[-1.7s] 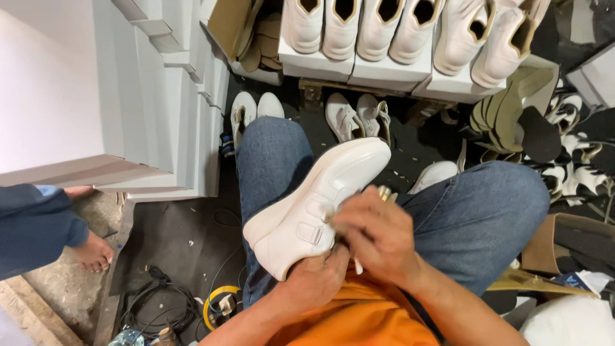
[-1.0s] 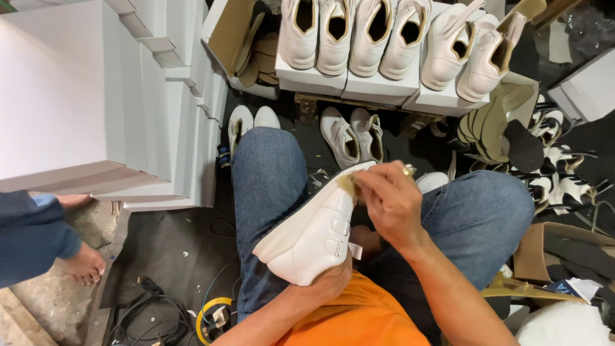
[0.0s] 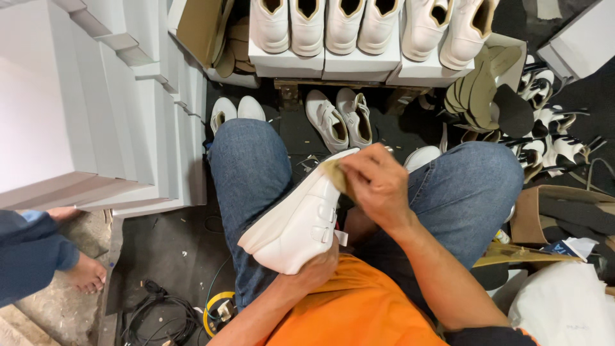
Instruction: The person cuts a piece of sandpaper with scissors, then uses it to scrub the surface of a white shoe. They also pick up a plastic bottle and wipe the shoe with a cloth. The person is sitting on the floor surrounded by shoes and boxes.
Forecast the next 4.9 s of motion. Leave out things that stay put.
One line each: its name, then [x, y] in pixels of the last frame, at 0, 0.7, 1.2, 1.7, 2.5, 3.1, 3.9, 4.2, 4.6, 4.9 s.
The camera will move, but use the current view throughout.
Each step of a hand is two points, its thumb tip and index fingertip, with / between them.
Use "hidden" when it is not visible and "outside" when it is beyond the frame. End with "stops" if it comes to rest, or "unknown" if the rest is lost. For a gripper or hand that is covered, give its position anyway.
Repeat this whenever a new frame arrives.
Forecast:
white sneaker with velcro straps: [296, 219] [294, 218] [284, 206] [279, 167] [250, 158] [245, 157] [244, 154] [246, 155] [251, 158] [262, 159]
tan piece of sandpaper: [334, 175] [332, 186] [350, 157] [300, 133] [273, 162] [263, 178] [257, 182] [255, 185] [269, 177] [283, 118]
left hand: [329, 252]/[334, 232] [327, 250]/[327, 247] [320, 254]/[329, 233] [215, 188]/[264, 172] [160, 179]/[240, 145] [230, 177]/[228, 159] [225, 171]/[222, 146] [228, 173]/[228, 150] [236, 176]/[236, 150] [270, 190]/[272, 156]
right hand: [342, 173]/[338, 172] [337, 190]/[331, 186] [357, 142]/[356, 136] [315, 137]/[306, 134] [275, 169]/[273, 164] [268, 180]/[261, 172] [262, 193]/[257, 194] [260, 195]/[259, 191] [275, 176]/[270, 172] [276, 94]/[280, 91]

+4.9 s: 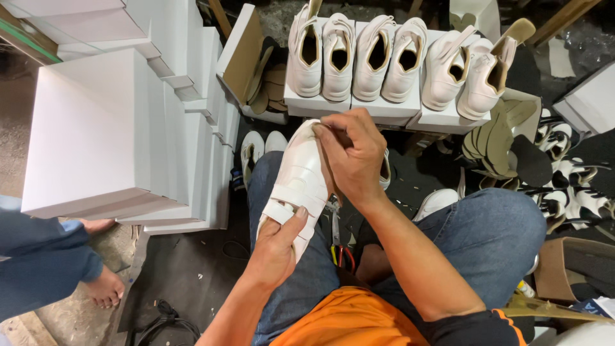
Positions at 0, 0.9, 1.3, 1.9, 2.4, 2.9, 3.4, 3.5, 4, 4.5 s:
white sneaker with velcro straps: [299, 187] [307, 191] [312, 204] [313, 206] [311, 222] [271, 184] [252, 189] [255, 187] [262, 187] [255, 182]
tan piece of sandpaper: [323, 154] [321, 146] [289, 132] [340, 137] [367, 178] [305, 166] [271, 232] [277, 200] [281, 223] [282, 230]
left hand: [305, 216]/[307, 186] [317, 224]/[325, 200] [336, 232]/[337, 204] [322, 237]/[325, 214] [317, 273]/[313, 249] [249, 215]/[256, 185] [223, 207]/[234, 181] [228, 206]/[241, 180] [231, 206]/[246, 180] [222, 205]/[238, 180]
right hand: [319, 133]/[322, 132] [324, 144]/[321, 138] [270, 178]/[271, 176] [341, 111]/[341, 105] [375, 186]/[378, 177] [309, 169]/[311, 175] [281, 240]/[274, 235] [285, 220]/[280, 218] [289, 230]/[286, 232] [286, 241]/[286, 242]

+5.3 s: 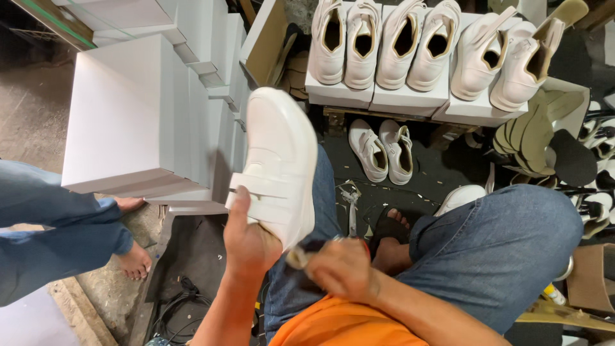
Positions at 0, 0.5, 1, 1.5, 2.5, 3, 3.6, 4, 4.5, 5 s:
white sneaker with velcro straps: [278, 168] [296, 219] [296, 203] [354, 191] [340, 185] [316, 191] [305, 197] stops
tan piece of sandpaper: [298, 258] [315, 198] [331, 200] [411, 198] [369, 248] [350, 243] [332, 213] [331, 234] [326, 210] [325, 207]
left hand: [248, 198]/[266, 172] [321, 248]/[335, 236] [301, 232]/[305, 210] [380, 235]/[384, 221] [353, 251]/[368, 242] [330, 255]/[352, 248] [339, 257]/[332, 246] [293, 233]/[300, 216] [292, 231]/[298, 213] [293, 232]/[296, 211]
right hand: [321, 266]/[315, 267] [329, 205]/[330, 202] [345, 210]/[346, 208] [410, 217]/[410, 213] [395, 251]/[395, 248] [367, 248]/[365, 241] [339, 210]/[335, 209] [335, 239]/[336, 238] [337, 212]/[332, 210] [335, 209]/[334, 209]

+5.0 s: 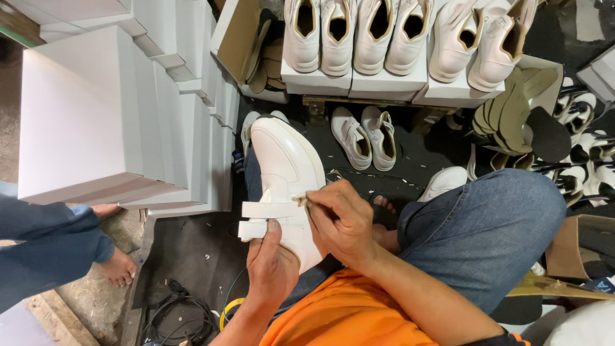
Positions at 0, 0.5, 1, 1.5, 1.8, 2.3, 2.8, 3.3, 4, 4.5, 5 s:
tan piece of sandpaper: [302, 202] [305, 204] [335, 271] [331, 237] [320, 222] [303, 209] [300, 209] [301, 236] [296, 213] [310, 214] [313, 176]
left hand: [273, 229]/[275, 207] [275, 231]/[276, 210] [268, 225]/[271, 200] [270, 224]/[274, 200] [270, 225]/[272, 200] [268, 221]/[267, 206] [266, 219]/[270, 203] [267, 214]/[269, 192] [265, 215]/[272, 191] [261, 209]/[269, 191] [291, 228]/[297, 204]
right hand: [312, 203]/[311, 203] [314, 209]/[313, 214] [328, 257]/[321, 233] [325, 229]/[317, 208] [324, 219]/[320, 204] [306, 202]/[309, 206] [300, 200]/[305, 203] [306, 237]/[305, 227] [301, 227]/[297, 220] [313, 212]/[308, 209] [321, 170]/[322, 165]

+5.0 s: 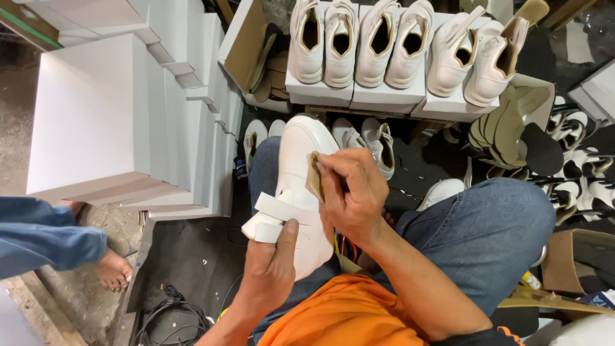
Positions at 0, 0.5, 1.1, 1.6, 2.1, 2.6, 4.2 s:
white sneaker with velcro straps: [300, 194] [277, 218] [280, 220] [294, 237] [300, 242] [312, 245] [339, 209]
tan piece of sandpaper: [315, 178] [303, 178] [303, 186] [288, 217] [345, 200] [286, 267] [419, 216]
left hand: [292, 228]/[299, 206] [302, 261]/[295, 240] [288, 238]/[285, 223] [317, 278]/[323, 267] [331, 280]/[336, 256] [344, 255]/[346, 240] [311, 229]/[325, 217]
right hand: [322, 172]/[323, 167] [308, 177]/[305, 170] [299, 193]/[300, 186] [305, 218]/[294, 215] [345, 183]/[342, 178] [300, 276]/[290, 276] [421, 209]/[429, 206]

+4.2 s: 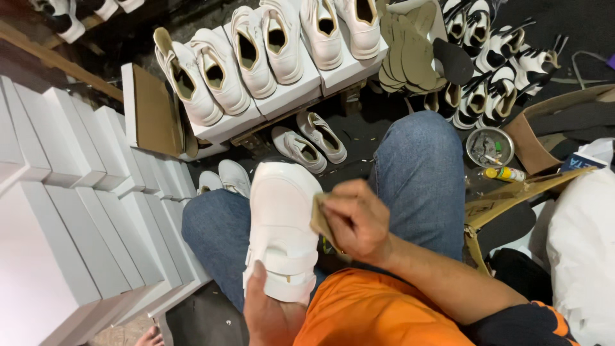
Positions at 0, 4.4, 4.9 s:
crumpled white wrapping sheet: [586, 252] [607, 235] [575, 228]
right hand: [323, 211]/[325, 206] [602, 274]/[611, 285] [532, 250]/[545, 267]

